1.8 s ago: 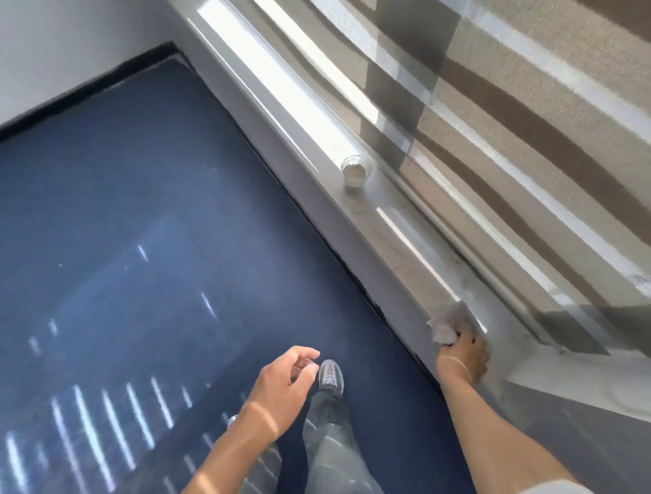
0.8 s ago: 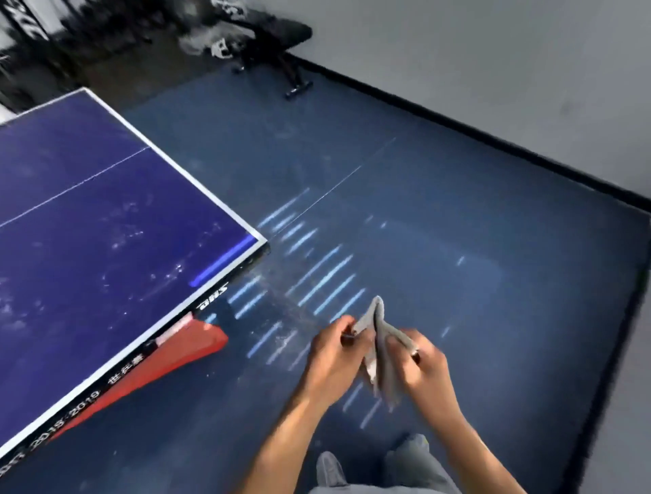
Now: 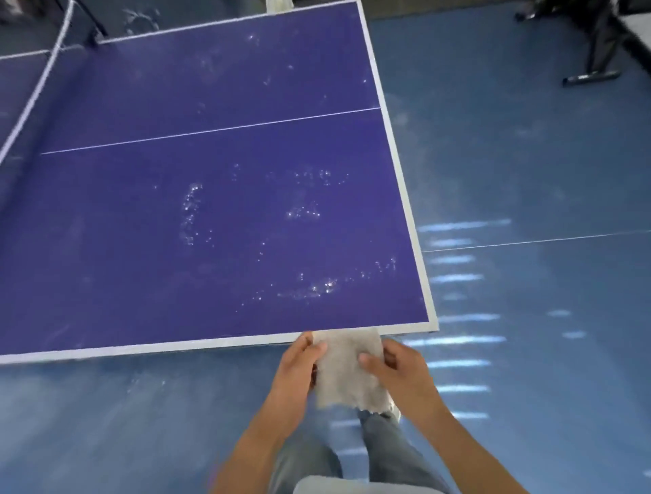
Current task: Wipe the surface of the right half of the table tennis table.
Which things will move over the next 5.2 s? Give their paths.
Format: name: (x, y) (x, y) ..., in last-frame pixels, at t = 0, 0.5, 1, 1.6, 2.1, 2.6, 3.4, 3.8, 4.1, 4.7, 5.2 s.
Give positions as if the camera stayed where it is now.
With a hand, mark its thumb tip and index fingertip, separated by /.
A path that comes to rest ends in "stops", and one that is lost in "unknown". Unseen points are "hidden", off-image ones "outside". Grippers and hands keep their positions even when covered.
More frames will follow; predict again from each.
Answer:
light grey rag: (348, 369) (382, 300) (384, 284) (370, 271) (349, 270) (319, 288) (348, 287) (270, 309) (373, 306) (333, 292) (267, 301)
left hand: (326, 346)/(332, 350) (310, 331)/(309, 322) (331, 338)/(341, 324) (331, 332)/(340, 322) (327, 328)/(332, 314) (225, 331)/(207, 321) (199, 320)/(173, 312) (203, 325)/(175, 312) stops
right hand: (360, 357)/(367, 361) (352, 331)/(367, 315) (362, 292)/(378, 280) (356, 286)/(362, 266) (340, 286)/(337, 266) (307, 307)/(307, 284) (332, 296)/(347, 280) (256, 330)/(260, 305) (361, 301)/(381, 291) (314, 305)/(331, 289) (256, 326)/(256, 304)

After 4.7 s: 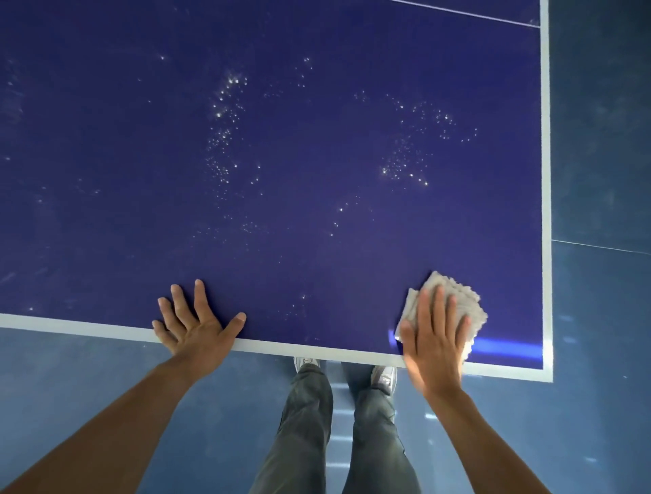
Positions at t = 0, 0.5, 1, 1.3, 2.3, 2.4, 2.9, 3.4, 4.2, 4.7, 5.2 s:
light grey rag: (442, 315) (348, 308) (293, 316) (377, 253) (444, 185) (449, 165) (466, 182) (452, 176) (528, 132) (504, 101) (472, 92)
left hand: (243, 313)/(195, 282) (242, 311)/(195, 282) (218, 306)/(192, 281) (223, 309)/(193, 282) (326, 295)/(314, 269) (325, 295)/(315, 269) (355, 245)/(345, 224) (356, 212)/(340, 194) stops
right hand: (408, 323)/(424, 298) (324, 337)/(322, 301) (272, 348)/(263, 311) (346, 259)/(363, 230) (418, 197)/(428, 168) (422, 160)/(446, 143) (443, 183)/(455, 159) (429, 185)/(437, 160) (508, 119)/(533, 113) (482, 104)/(497, 83) (455, 100)/(460, 79)

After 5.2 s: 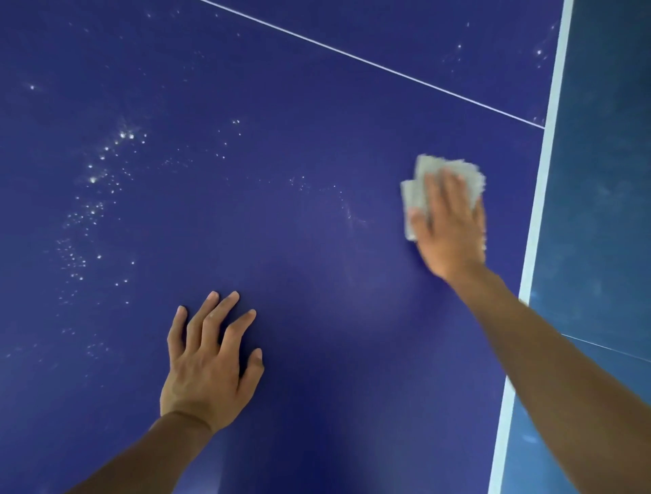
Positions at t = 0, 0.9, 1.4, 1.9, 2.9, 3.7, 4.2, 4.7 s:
light grey rag: (444, 201) (437, 177) (412, 165) (397, 201) (286, 157) (296, 141) (244, 148) (205, 158)
right hand: (420, 209)/(433, 178) (408, 172)/(430, 145) (385, 163)/(404, 134) (368, 215)/(376, 182) (260, 172)/(263, 137) (265, 154)/(278, 118) (226, 173)/(219, 136) (186, 188)/(173, 153)

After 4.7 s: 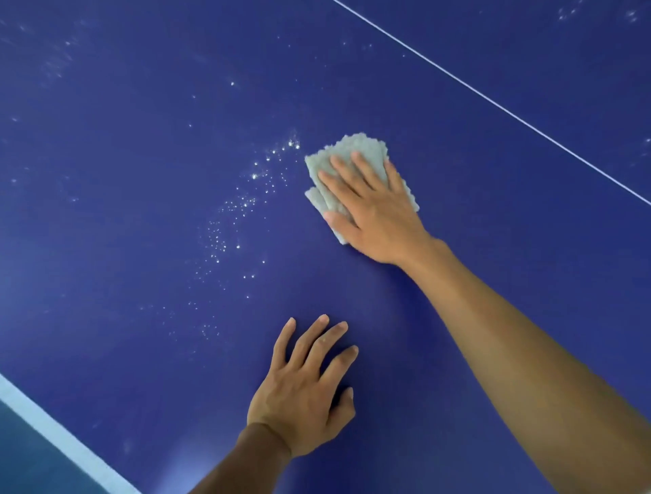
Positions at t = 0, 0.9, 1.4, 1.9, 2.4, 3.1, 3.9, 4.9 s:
light grey rag: (358, 186) (390, 323) (386, 389) outside (158, 450) (113, 434) (261, 342) (213, 253)
left hand: (342, 389)/(345, 351) (308, 406)/(318, 383) (21, 344)/(21, 308) (33, 299)/(33, 272) (41, 300)/(34, 272) (46, 301)/(41, 270) (35, 300)/(50, 273) (98, 229)/(108, 207)
right hand: (333, 210)/(329, 173) (360, 325)/(377, 284) (364, 380)/(398, 344) outside (114, 462)/(146, 412) (72, 440)/(106, 394) (232, 334)/(273, 301) (181, 279)/(189, 235)

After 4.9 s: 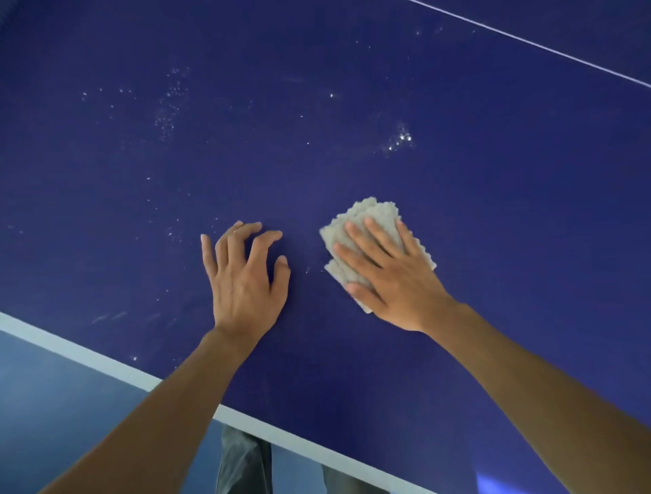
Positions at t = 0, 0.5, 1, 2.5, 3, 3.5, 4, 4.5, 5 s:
light grey rag: (373, 252) (398, 175) (422, 151) (450, 63) (362, 105) (387, 150) (451, 97) (488, 166) (436, 214)
left hand: (276, 256)/(271, 235) (306, 213)/(297, 189) (307, 214)/(296, 190) (308, 216)/(297, 201) (309, 216)/(300, 194) (306, 214)/(298, 197) (305, 214)/(299, 194) (306, 213)/(300, 194) (254, 248)/(258, 223)
right hand: (352, 282)/(342, 242) (370, 193)/(372, 159) (396, 159)/(404, 128) (426, 74)/(425, 51) (346, 132)/(331, 108) (363, 170)/(357, 140) (429, 87)/(443, 64) (461, 166)/(466, 141) (410, 220)/(412, 188)

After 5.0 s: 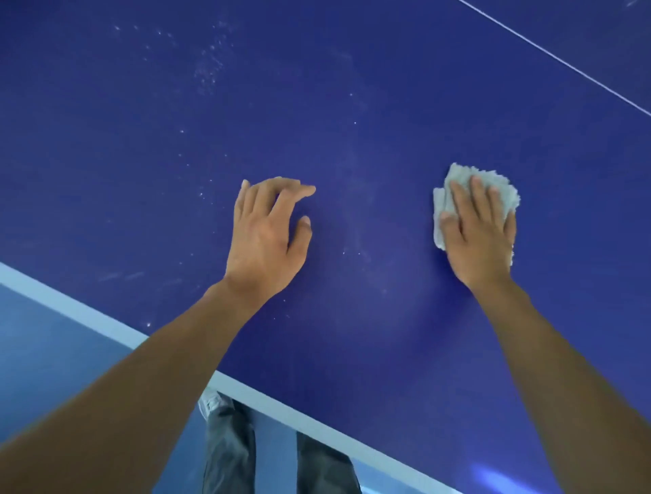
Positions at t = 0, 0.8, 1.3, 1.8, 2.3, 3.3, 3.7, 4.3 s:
light grey rag: (477, 211) (361, 352) (420, 416) (350, 409) (370, 378) (289, 314) (362, 209) (393, 177)
left hand: (299, 219)/(305, 194) (97, 307)/(99, 259) (105, 307)/(104, 254) (119, 295)/(111, 248) (120, 297)/(113, 249) (108, 298)/(83, 247) (108, 304)/(106, 255) (155, 174)/(141, 147)
right hand: (452, 213)/(452, 183) (325, 356)/(341, 315) (385, 409)/(418, 376) (314, 419)/(334, 374) (330, 374)/(363, 340) (251, 327)/(274, 284) (332, 194)/(365, 177) (363, 167)/(389, 143)

